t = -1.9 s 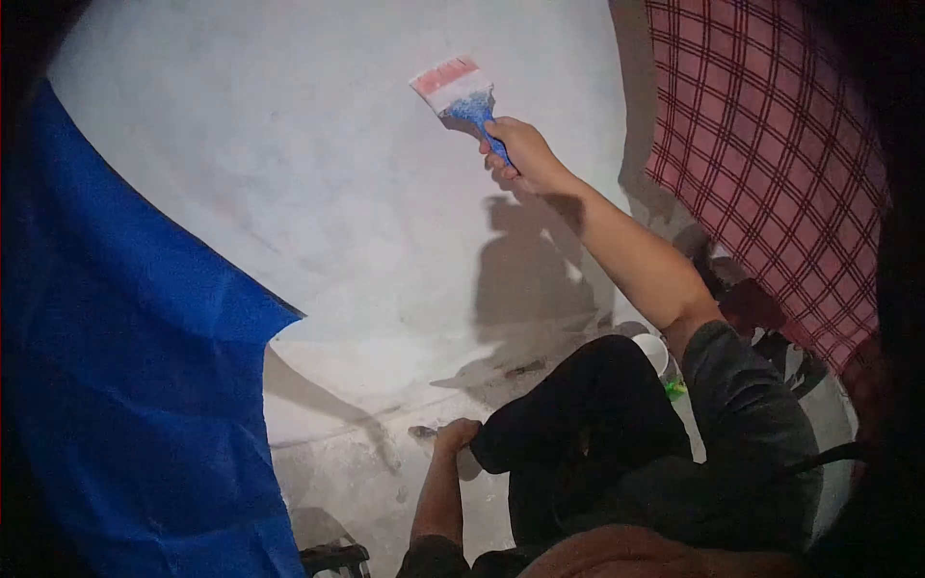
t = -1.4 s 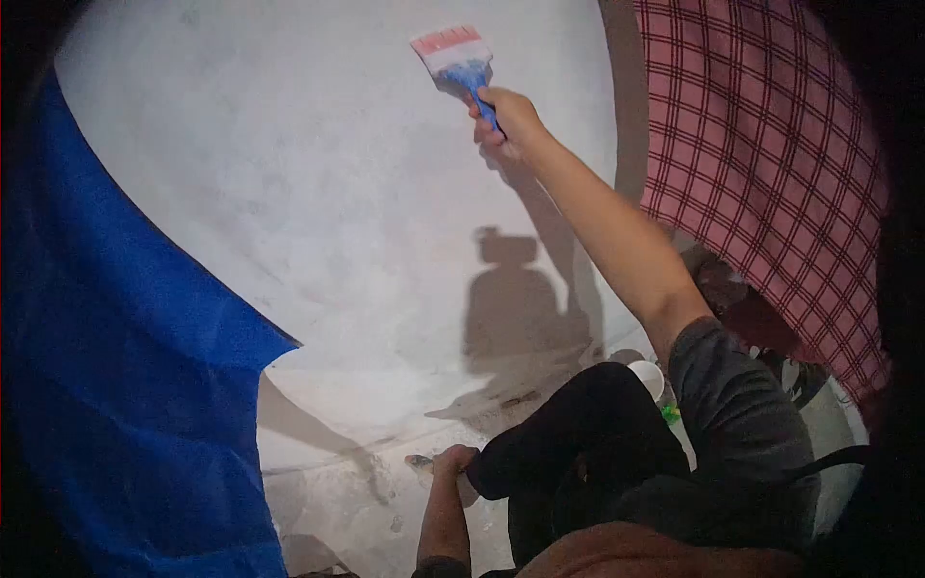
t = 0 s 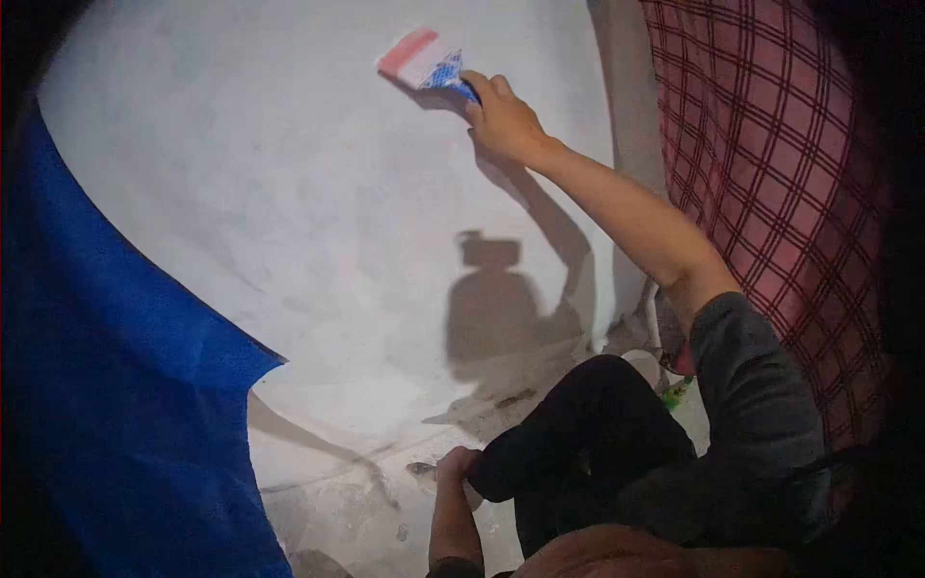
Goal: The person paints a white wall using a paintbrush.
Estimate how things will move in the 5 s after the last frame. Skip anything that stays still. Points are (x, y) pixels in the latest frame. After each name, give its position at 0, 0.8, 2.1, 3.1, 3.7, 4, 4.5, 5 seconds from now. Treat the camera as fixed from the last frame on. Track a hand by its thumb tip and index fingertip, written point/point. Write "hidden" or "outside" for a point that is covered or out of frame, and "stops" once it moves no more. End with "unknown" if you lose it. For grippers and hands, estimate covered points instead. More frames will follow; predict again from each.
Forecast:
wide paintbrush with blue handle and pink bristles: (432, 69) (403, 111) (318, 138) (331, 161) (320, 194) (317, 200) stops
small paintbrush with tan bristles: (429, 470) (414, 469) (378, 474) (376, 475) (374, 475) (369, 475) (373, 479) (378, 482)
left hand: (481, 463)/(473, 460) (463, 460)/(460, 460) (421, 471)/(416, 471) (421, 472)/(416, 471) (416, 472)/(410, 471) (413, 474)/(407, 472) (415, 476)/(411, 474) (425, 482)/(419, 479)
right hand: (472, 107)/(467, 78) (450, 145)/(439, 117) (354, 179)/(349, 150) (366, 197)/(362, 168) (358, 233)/(349, 204) stops

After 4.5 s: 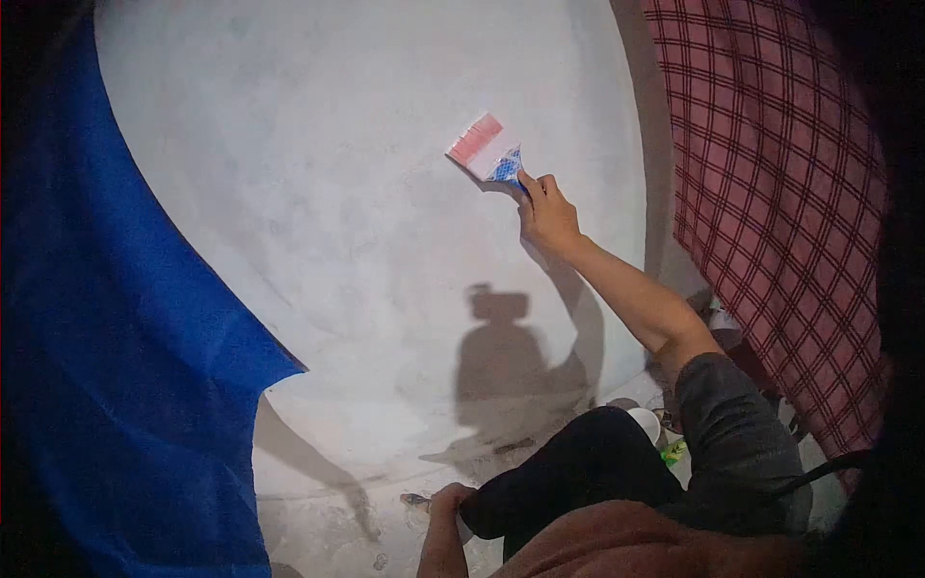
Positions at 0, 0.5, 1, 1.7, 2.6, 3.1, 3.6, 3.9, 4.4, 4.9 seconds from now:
wide paintbrush with blue handle and pink bristles: (493, 159) (500, 155) (529, 210) (600, 127) (589, 137) (566, 129) (573, 131) (567, 138) (577, 134) (564, 147)
small paintbrush with tan bristles: (423, 501) (431, 505) (434, 508) (440, 508) (446, 490) (411, 484) (412, 507) (413, 508) (408, 504) (408, 499)
left hand: (480, 497)/(468, 497) (491, 504)/(477, 503) (493, 501)/(483, 498) (495, 498)/(482, 500) (500, 479)/(487, 482) (465, 481)/(453, 482) (464, 499)/(454, 500) (466, 498)/(451, 501) (463, 496)/(450, 499) (460, 491)/(447, 496)
right hand: (525, 202)/(524, 175) (535, 201)/(532, 172) (565, 249)/(563, 220) (609, 170)/(617, 149) (604, 180)/(607, 159) (588, 171)/(591, 147) (590, 167)/(584, 155) (589, 165)/(579, 160) (594, 167)/(582, 162) (580, 173)/(572, 175)

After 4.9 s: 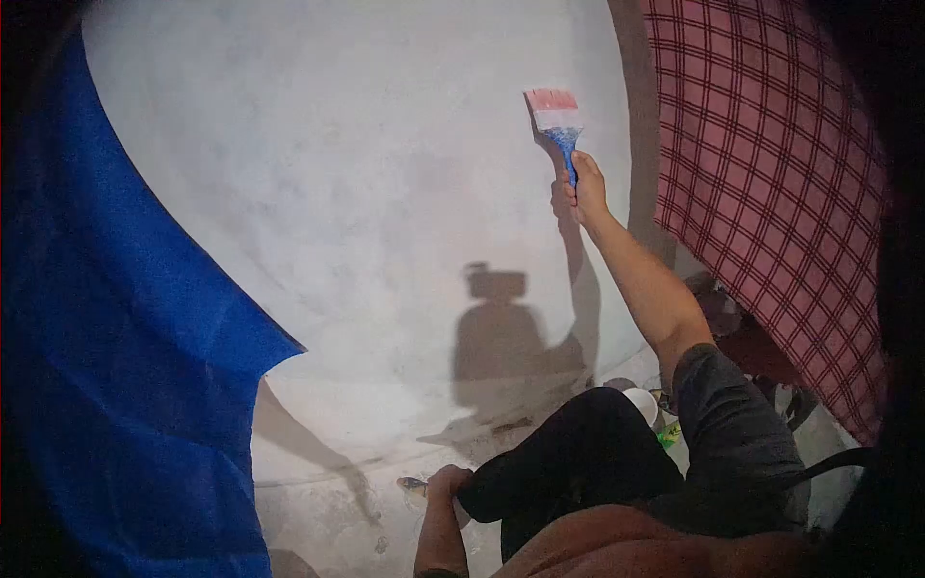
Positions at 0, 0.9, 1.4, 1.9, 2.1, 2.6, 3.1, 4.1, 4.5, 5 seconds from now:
wide paintbrush with blue handle and pink bristles: (561, 127) (547, 146) (535, 142) (545, 136) (529, 139) (529, 147) (527, 124) (491, 192) (503, 271) (570, 275)
small paintbrush with tan bristles: (421, 484) (421, 480) (421, 479) (419, 474) (416, 473) (412, 480) (417, 482) (421, 485) (428, 492) (454, 472)
left hand: (472, 474)/(459, 479) (471, 473)/(459, 476) (470, 469)/(458, 473) (467, 467)/(456, 469) (464, 467)/(453, 470) (459, 472)/(451, 475) (462, 470)/(453, 474) (465, 472)/(456, 474) (480, 483)/(476, 484) (514, 477)/(509, 479)
right hand: (578, 152)/(570, 155) (564, 170)/(559, 171) (549, 166)/(544, 167) (557, 163)/(550, 165) (541, 166)/(535, 166) (546, 174)/(539, 176) (539, 150)/(533, 158) (513, 215)/(503, 223) (521, 294)/(518, 303) (585, 303)/(579, 306)

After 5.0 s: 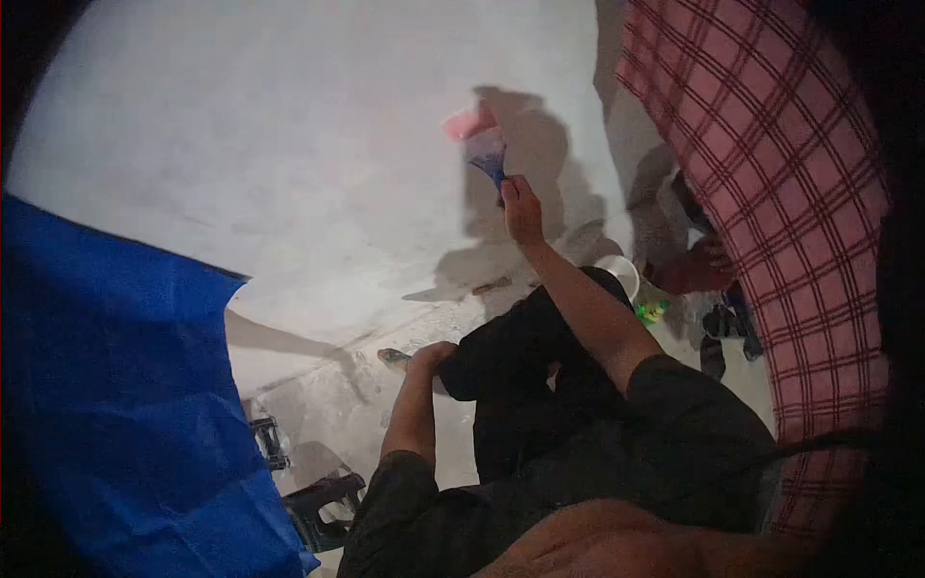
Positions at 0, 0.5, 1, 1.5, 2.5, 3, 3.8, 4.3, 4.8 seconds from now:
wide paintbrush with blue handle and pink bristles: (484, 152) (496, 156) (453, 183) (452, 175) (504, 156) (503, 156) outside outside outside
small paintbrush with tan bristles: (400, 358) (409, 356) (406, 355) (405, 351) (420, 362) (426, 357) (391, 348) (397, 352) (403, 351)
left hand: (457, 361)/(455, 361) (469, 359)/(465, 359) (457, 342)/(449, 347) (457, 339)/(447, 340) (417, 338)/(414, 337) (438, 354)/(434, 347) (437, 338)/(434, 335) (444, 341)/(440, 339) (450, 336)/(447, 339)
right hand: (503, 185)/(500, 186) (512, 188)/(517, 178) (476, 216)/(486, 199) (472, 213)/(484, 193) (499, 196)/(512, 187) (505, 186)/(506, 190) (359, 13)/(373, 9) (346, 2)/outside outside

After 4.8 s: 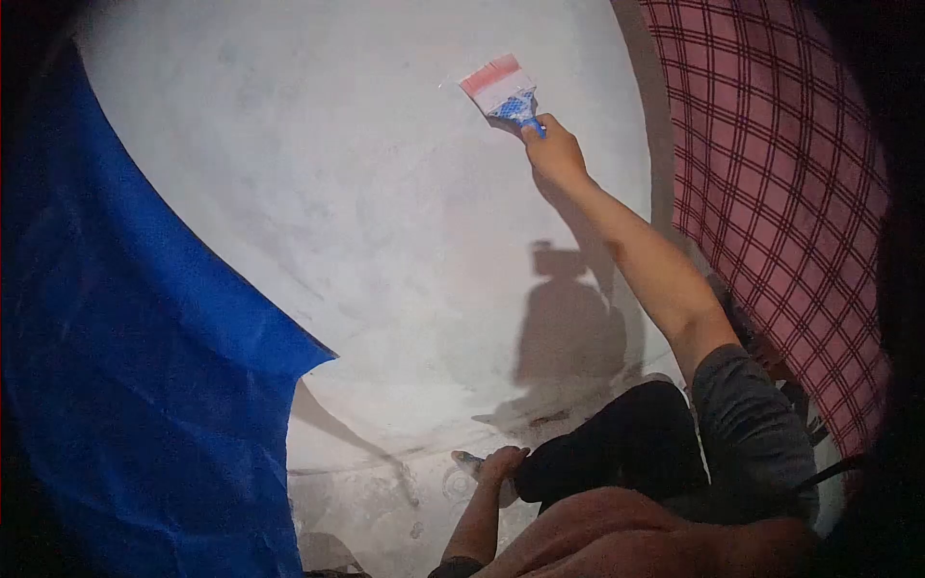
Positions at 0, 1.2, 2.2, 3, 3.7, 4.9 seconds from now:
wide paintbrush with blue handle and pink bristles: (507, 98) (480, 128) (479, 130) (476, 131) (459, 146) (689, 383)
right hand: (531, 127)/(540, 125) (517, 164)/(503, 129) (514, 168)/(502, 133) (503, 171)/(498, 136) (490, 185)/(482, 150) (685, 408)/(688, 409)

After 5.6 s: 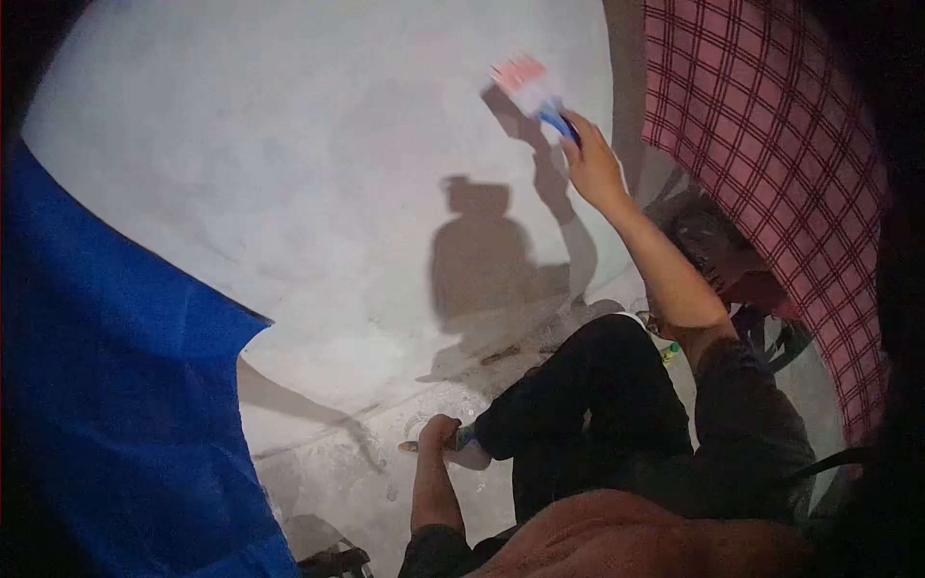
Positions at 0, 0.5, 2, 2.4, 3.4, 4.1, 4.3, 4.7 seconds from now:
wide paintbrush with blue handle and pink bristles: (538, 100) (494, 52) (272, 128) (264, 128) (384, 71) (386, 71) (386, 72) (453, 244)
small paintbrush with tan bristles: (457, 438) (459, 439) (465, 443) (470, 441) (474, 438) (477, 432) (476, 433) (468, 438)
left hand: (456, 425)/(450, 429) (464, 427)/(456, 428) (464, 428)/(459, 432) (469, 426)/(464, 430) (469, 419)/(462, 426) (480, 411)/(470, 421) (478, 413)/(469, 421) (471, 418)/(463, 424)
right hand: (568, 141)/(567, 112) (520, 93)/(521, 66) (337, 138)/(297, 119) (327, 133)/(293, 118) (432, 107)/(415, 80) (431, 97)/(416, 74) (433, 95)/(417, 74) (484, 265)/(483, 244)

